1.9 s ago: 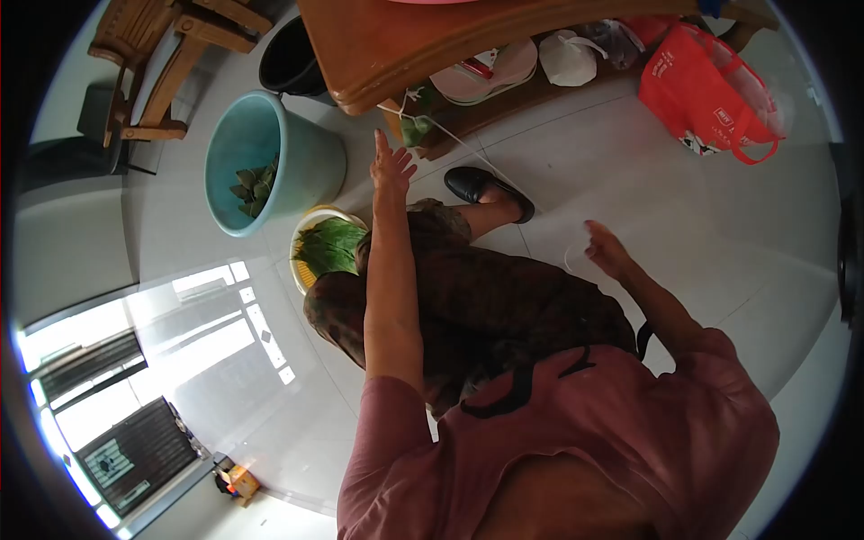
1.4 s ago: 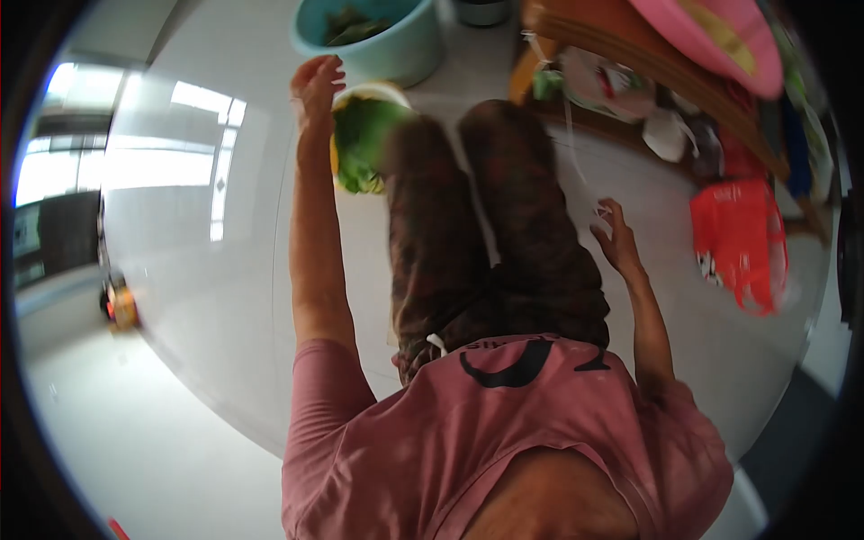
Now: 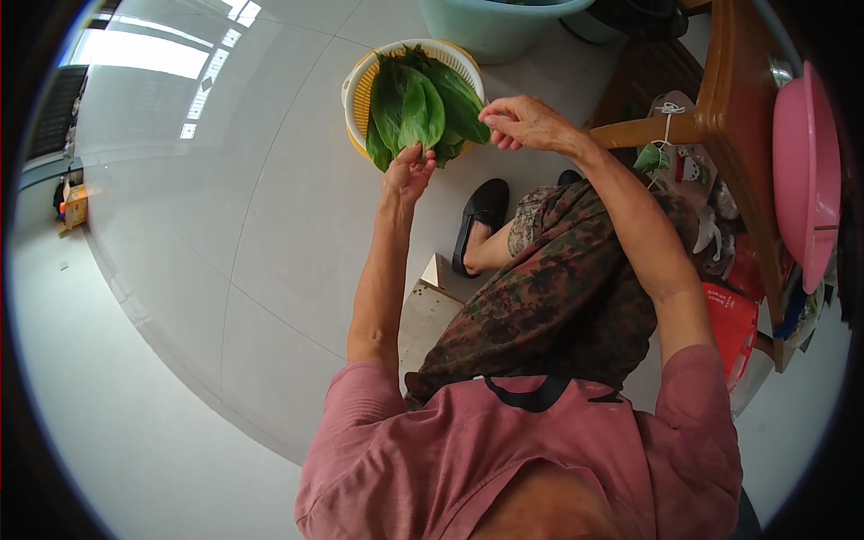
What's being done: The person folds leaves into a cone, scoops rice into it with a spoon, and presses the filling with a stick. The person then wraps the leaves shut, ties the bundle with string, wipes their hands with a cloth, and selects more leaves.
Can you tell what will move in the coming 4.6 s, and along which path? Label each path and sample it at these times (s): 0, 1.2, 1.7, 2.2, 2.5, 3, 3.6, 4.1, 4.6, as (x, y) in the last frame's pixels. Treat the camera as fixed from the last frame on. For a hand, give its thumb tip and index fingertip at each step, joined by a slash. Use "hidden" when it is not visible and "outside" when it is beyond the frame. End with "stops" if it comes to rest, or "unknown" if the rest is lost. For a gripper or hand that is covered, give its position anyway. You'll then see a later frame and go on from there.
green bamboo wrapping leaves: (421, 111) (500, 95) (490, 91) (455, 92) (484, 77) (479, 81) (504, 113) (495, 83) (511, 59)
left hand: (414, 143)/(416, 141) (397, 117)/(388, 121) (392, 120)/(380, 123) (423, 137)/(417, 112) (489, 116)/(476, 98) (475, 96)/(467, 79) (489, 128)/(487, 113) (513, 133)/(499, 105) (488, 72)/(463, 60)
right hand: (484, 118)/(485, 115) (509, 85)/(511, 81) (504, 88)/(506, 83) (493, 90)/(481, 74) (503, 74)/(486, 70) (491, 83)/(475, 75) (505, 72)/(488, 60) (556, 35)/(545, 24) (582, 38)/(577, 12)

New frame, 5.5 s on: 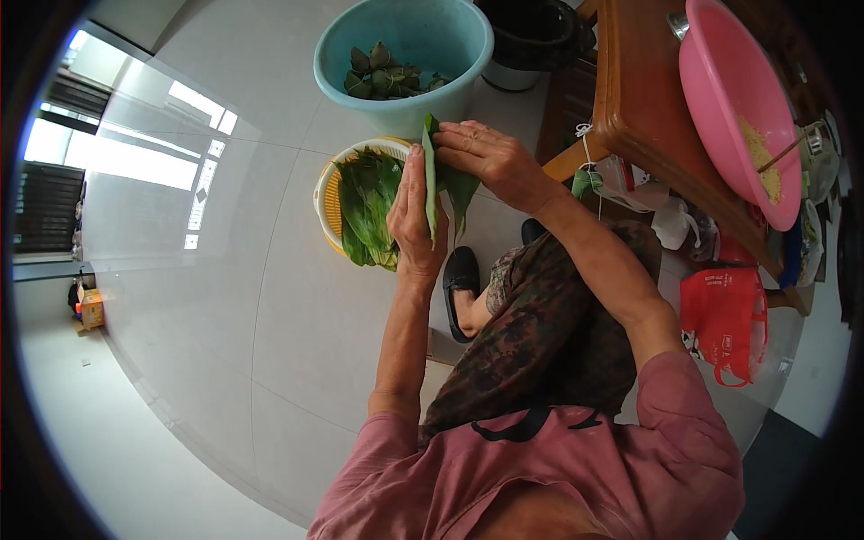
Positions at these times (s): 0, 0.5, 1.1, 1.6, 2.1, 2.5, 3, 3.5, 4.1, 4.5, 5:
green bamboo wrapping leaves: (443, 173) (418, 162) (445, 191) (460, 202) (460, 163) (491, 119) (490, 118) (479, 133) (481, 131) (481, 125) (477, 131)
left hand: (430, 176)/(419, 151) (406, 172)/(393, 162) (431, 194)/(425, 159) (457, 207)/(451, 171) (457, 199)/(422, 141) (452, 164)/(436, 139) (445, 167)/(440, 145) (487, 161)/(483, 143) (491, 157)/(490, 165) (476, 142)/(474, 134) (468, 148)/(465, 145)
right hand: (464, 160)/(442, 149) (465, 137)/(455, 113) (462, 171)/(438, 155) (462, 175)/(445, 154) (463, 174)/(452, 149) (490, 128)/(472, 129) (490, 130)/(477, 135) (479, 148)/(484, 153) (485, 152)/(495, 154) (484, 153)/(487, 143) (484, 157)/(494, 144)

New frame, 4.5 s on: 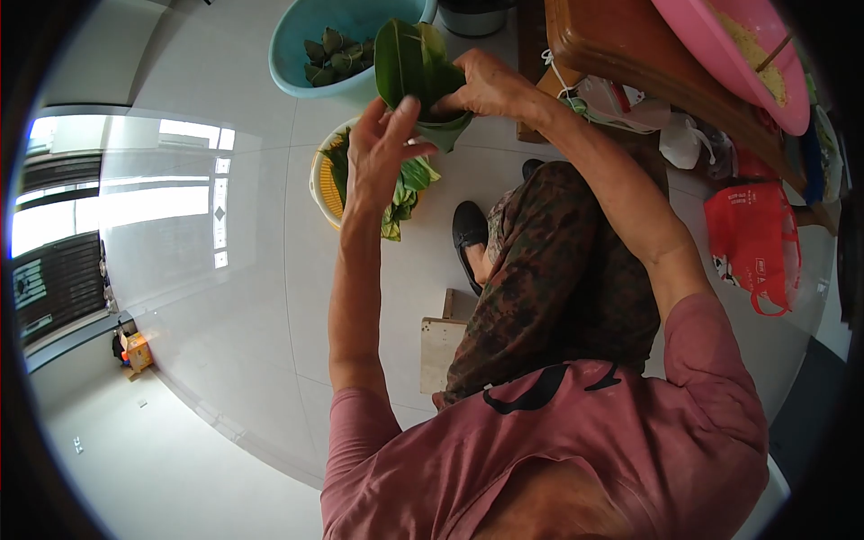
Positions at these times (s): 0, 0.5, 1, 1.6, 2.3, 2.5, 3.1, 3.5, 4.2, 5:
green bamboo wrapping leaves: (423, 81) (423, 89) (429, 87) (433, 74) (420, 79) (415, 77) (406, 73) (416, 76) (432, 86) (434, 81)
left hand: (413, 102)/(417, 93) (413, 109)/(413, 106) (412, 102)/(415, 92) (424, 127)/(442, 97) (460, 116)/(462, 110) (452, 130)/(450, 128) (464, 109)/(457, 103) (472, 120)/(465, 111) (476, 140)/(468, 124) (467, 107)/(469, 120)
right hand: (436, 109)/(440, 97) (438, 112)/(450, 95) (436, 107)/(444, 96) (436, 98)/(436, 91) (441, 79)/(457, 71) (425, 109)/(438, 89) (444, 78)/(448, 68) (446, 76)/(446, 59) (438, 84)/(435, 57) (438, 65)/(458, 57)

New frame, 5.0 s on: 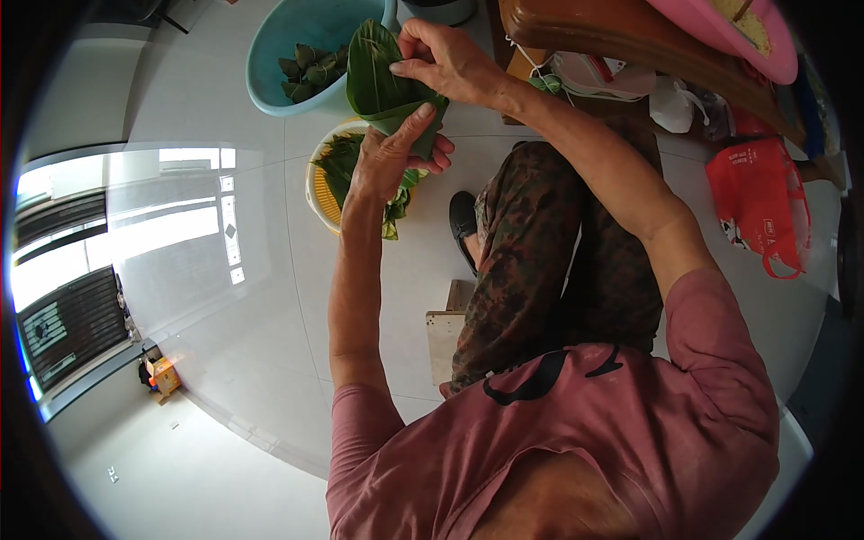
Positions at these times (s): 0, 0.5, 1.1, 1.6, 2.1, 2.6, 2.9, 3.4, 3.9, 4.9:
green bamboo wrapping leaves: (391, 85) (393, 81) (394, 81) (396, 74) (401, 45) (393, 40) (399, 41) (404, 49) (404, 84) (252, 84)
left hand: (425, 105)/(435, 116) (429, 99)/(435, 125) (413, 106)/(439, 104) (429, 104)/(440, 107) (411, 116)/(397, 111) (387, 117)/(388, 104) (392, 122)/(413, 108) (406, 127)/(423, 129) (401, 112)/(450, 89) (246, 73)/(290, 39)
right hand: (393, 69)/(411, 57) (395, 66)/(414, 53) (395, 63)/(411, 49) (397, 59)/(415, 46) (418, 14)/(442, 11) (418, 7)/(443, 4) (418, 5)/(441, 3) (413, 14)/(435, 8) (401, 57)/(414, 45) (389, 67)/(390, 62)

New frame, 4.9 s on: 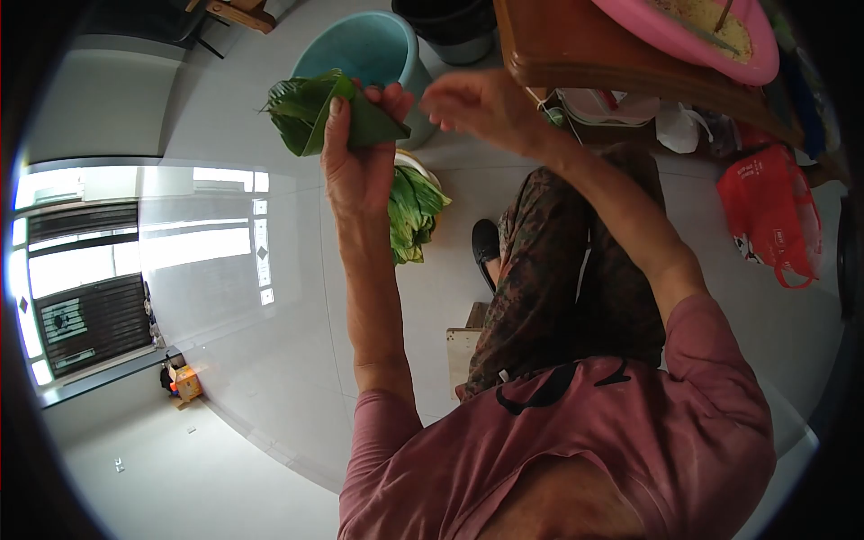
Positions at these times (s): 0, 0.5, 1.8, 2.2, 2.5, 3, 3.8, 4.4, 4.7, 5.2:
green bamboo wrapping leaves: (331, 115) (352, 72) hidden hidden hidden hidden hidden hidden hidden hidden
metal spoon: hidden (727, 25) (670, 24) (721, 16) (768, 61) (729, 73) hidden (738, 24) (741, 23) (762, 85)
left hand: (328, 106)/(358, 84) (473, 85)/(462, 63) (724, 2)/outside outside (741, 18)/outside (741, 25)/outside (750, 38)/(734, 11) (746, 14)/outside (753, 19)/outside (755, 23)/outside
right hand: (429, 109)/(429, 104) (522, 107)/(529, 67) (708, 40)/(707, 36) (759, 25)/(757, 24) unknown

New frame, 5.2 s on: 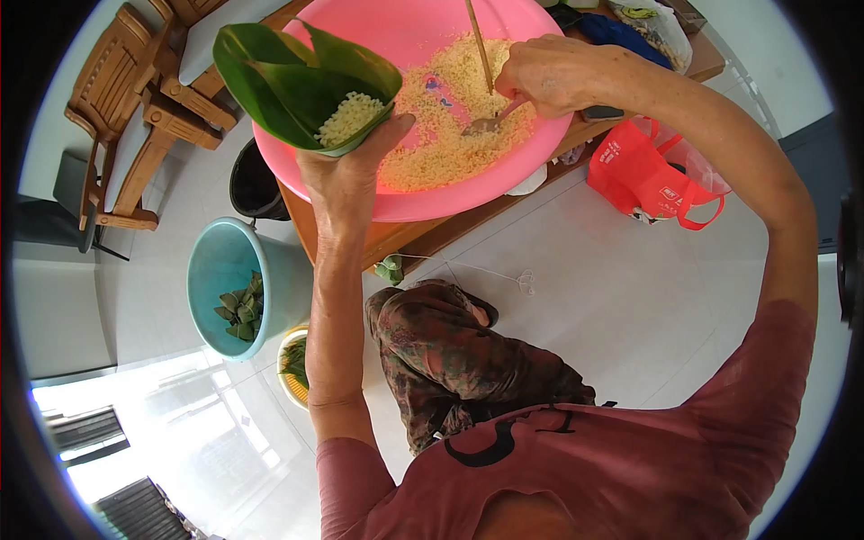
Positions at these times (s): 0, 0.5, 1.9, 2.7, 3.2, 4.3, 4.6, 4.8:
green bamboo wrapping leaves: (311, 89) (309, 91) (286, 105) (312, 88) (313, 83) (323, 79) (328, 79) (332, 79)
metal spoon: (499, 116) (462, 128) (417, 97) (475, 62) (361, 62) (470, 116) stops
wooden chopstick: (479, 43) (479, 43) (479, 43) (479, 43) (479, 43) outside (357, 7) (370, 8)
left hand: (408, 119)/(382, 98) (403, 118)/(379, 99) (390, 117)/(360, 101) (404, 122)/(379, 101) (407, 125)/(382, 91) (421, 132)/(393, 95) (422, 141)/(394, 100) (425, 145)/(397, 100)
right hand: (539, 97)/(526, 92) (498, 110)/(496, 115) (459, 78)/(451, 80) (538, 41)/(528, 47) (453, 38)/(425, 26) outside outside outside

